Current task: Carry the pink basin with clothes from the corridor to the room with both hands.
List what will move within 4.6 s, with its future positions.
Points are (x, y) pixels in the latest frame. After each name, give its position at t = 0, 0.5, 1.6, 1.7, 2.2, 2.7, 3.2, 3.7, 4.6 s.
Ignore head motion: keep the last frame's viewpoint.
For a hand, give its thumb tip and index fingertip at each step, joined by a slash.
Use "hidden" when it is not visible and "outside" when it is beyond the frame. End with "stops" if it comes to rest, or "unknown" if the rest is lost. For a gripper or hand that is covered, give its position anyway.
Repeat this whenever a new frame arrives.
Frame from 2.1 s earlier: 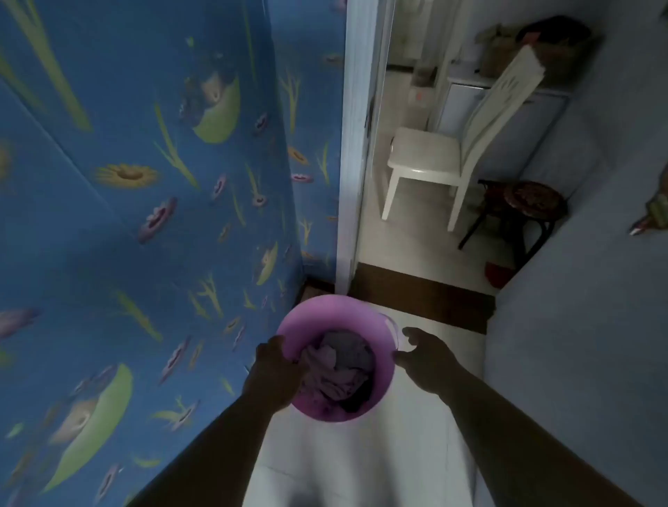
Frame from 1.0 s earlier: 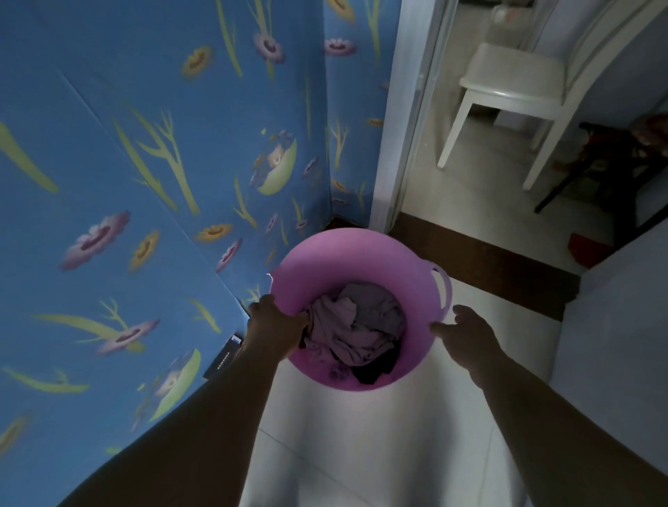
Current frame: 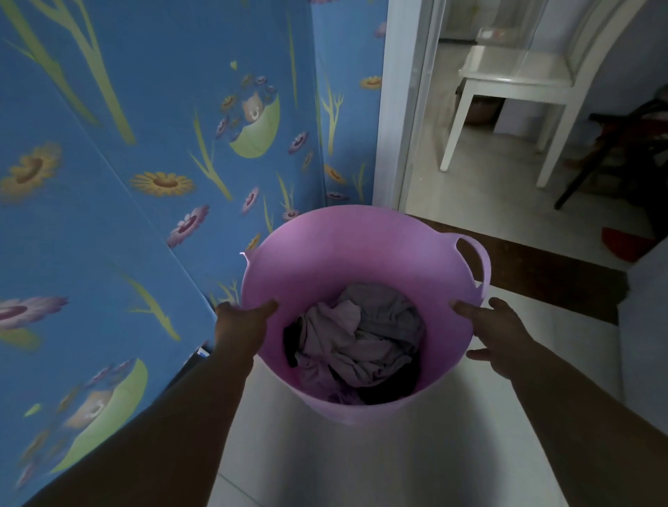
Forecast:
pink basin with clothes: (359, 310) (358, 311) (356, 314) (356, 313) (356, 314) (356, 314) (357, 313) (361, 310) (365, 293)
left hand: (282, 298)/(249, 309) (271, 316)/(263, 319) (263, 328)/(265, 320) (261, 329)/(263, 321) (259, 331)/(262, 321) (264, 335)/(267, 322) (260, 337)/(265, 323) (263, 335)/(270, 318) (260, 313)/(269, 297)
right hand: (450, 302)/(487, 297) (448, 316)/(452, 304) (458, 320)/(452, 300) (457, 317)/(451, 301) (458, 318)/(450, 303) (455, 324)/(451, 300) (457, 325)/(449, 300) (458, 331)/(448, 302) (472, 311)/(458, 286)

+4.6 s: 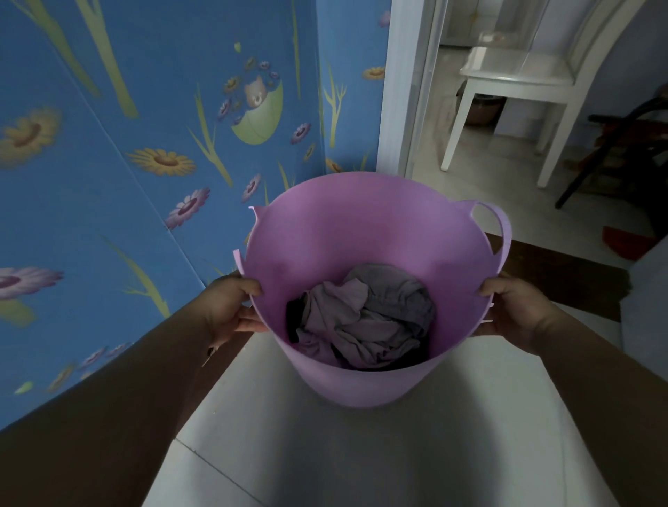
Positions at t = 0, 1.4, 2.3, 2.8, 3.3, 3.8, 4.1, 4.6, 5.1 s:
pink basin with clothes: (366, 282) (383, 135) hidden hidden hidden hidden hidden hidden hidden
left hand: (260, 297)/(269, 283) (193, 131)/(228, 141) unknown
right hand: (477, 296)/(462, 272) (594, 132)/(546, 126) unknown

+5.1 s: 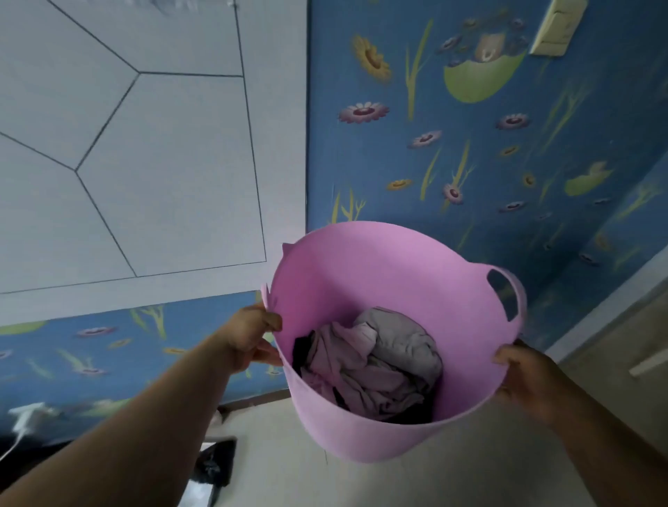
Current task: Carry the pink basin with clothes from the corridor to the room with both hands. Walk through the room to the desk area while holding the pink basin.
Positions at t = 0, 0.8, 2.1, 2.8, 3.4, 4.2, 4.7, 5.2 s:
pink basin with clothes: (388, 335) (285, 350) outside hidden hidden hidden hidden hidden
left hand: (279, 331)/(290, 318) (149, 418)/(158, 397) unknown
right hand: (492, 365)/(478, 346) (390, 336)/(370, 324) outside unknown

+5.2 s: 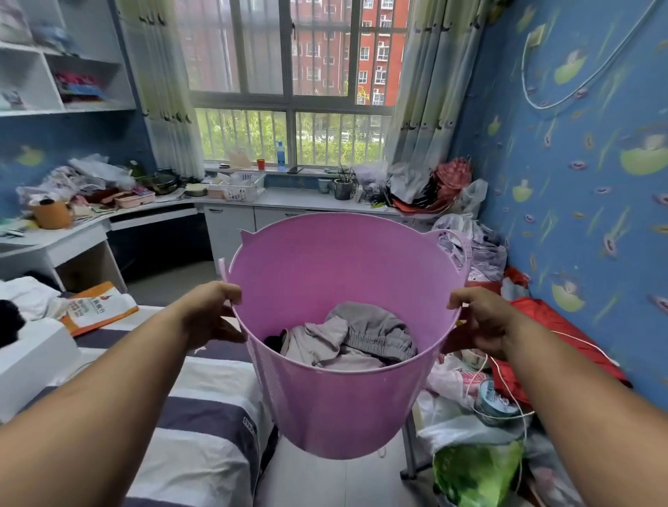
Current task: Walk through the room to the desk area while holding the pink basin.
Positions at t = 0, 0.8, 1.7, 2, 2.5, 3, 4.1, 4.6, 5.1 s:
pink basin with clothes: (345, 323) (357, 268) (308, 219) (311, 213) (322, 193) (316, 186) (269, 177) (261, 174) (250, 175)
left hand: (238, 307)/(248, 307) (280, 260)/(284, 262) (250, 210)/(254, 212) (257, 205)/(259, 208) (275, 191)/(277, 193) (272, 183)/(275, 184) (231, 175)/(228, 181) (228, 177)/(227, 178) (219, 180)/(217, 180)
right hand: (448, 312)/(435, 308) (431, 254)/(422, 254) (362, 211)/(359, 214) (359, 205)/(355, 207) (364, 184)/(358, 185) (353, 178)/(348, 179) (301, 168)/(296, 167) (287, 164)/(280, 167) (274, 165)/(267, 167)

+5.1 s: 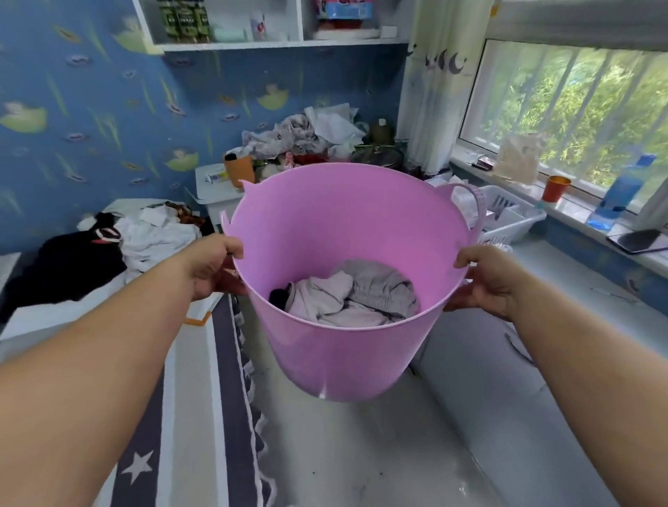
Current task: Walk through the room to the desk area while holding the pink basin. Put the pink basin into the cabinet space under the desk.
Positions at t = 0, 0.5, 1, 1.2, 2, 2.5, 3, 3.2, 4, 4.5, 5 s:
pink basin with clothes: (350, 273) (320, 231) (305, 206) (309, 203) (331, 198) (329, 201) (314, 212) (310, 219) (311, 234) (316, 243) (317, 250)
left hand: (241, 259)/(250, 254) (234, 229)/(240, 225) (224, 207)/(230, 204) (231, 202)/(236, 201) (264, 207)/(269, 204) (269, 211)/(273, 206) (260, 225)/(264, 225) (256, 231)/(259, 230) (262, 247)/(266, 246) (272, 262)/(274, 260) (277, 261)/(278, 262)
right hand: (457, 274)/(444, 261) (402, 223)/(397, 214) (379, 197)/(376, 186) (381, 192)/(376, 185) (390, 186)/(384, 182) (383, 194)/(378, 188) (365, 216)/(359, 205) (359, 224)/(352, 211) (356, 240)/(350, 227) (359, 244)/(350, 235) (356, 255)/(351, 249)

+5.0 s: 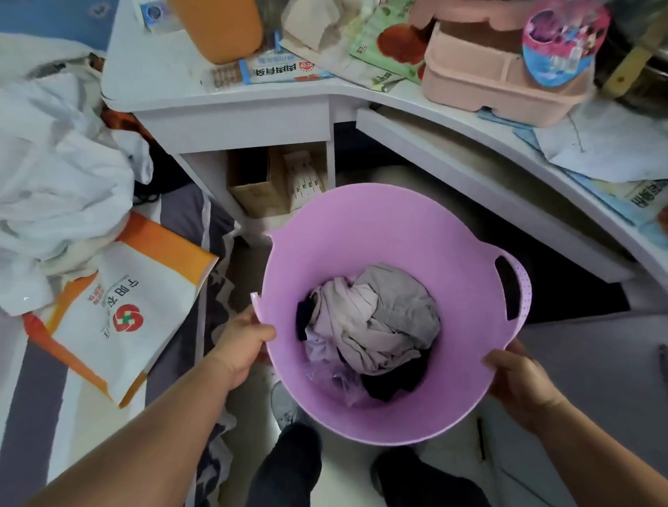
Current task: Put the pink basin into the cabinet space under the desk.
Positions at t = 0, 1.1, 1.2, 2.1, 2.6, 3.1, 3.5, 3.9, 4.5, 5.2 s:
pink basin with clothes: (384, 314) (400, 265) (401, 260) (406, 229) (404, 225) (403, 225) (403, 222) (403, 219) stops
left hand: (274, 340)/(283, 315) (323, 272)/(330, 256) (326, 266)/(333, 250) (346, 232)/(349, 217) (344, 230)/(347, 217) (347, 234)/(349, 219) (347, 230)/(345, 212) (348, 223)/(343, 210) (348, 214)/(348, 210) (351, 224)/(346, 209)
right hand: (482, 365)/(472, 330) (464, 301)/(463, 278) (464, 293)/(463, 270) (463, 243)/(460, 231) (458, 238)/(459, 226) (457, 240)/(456, 229) (458, 236)/(458, 225) (458, 228)/(458, 219) (456, 225)/(456, 216) (450, 232)/(452, 214)

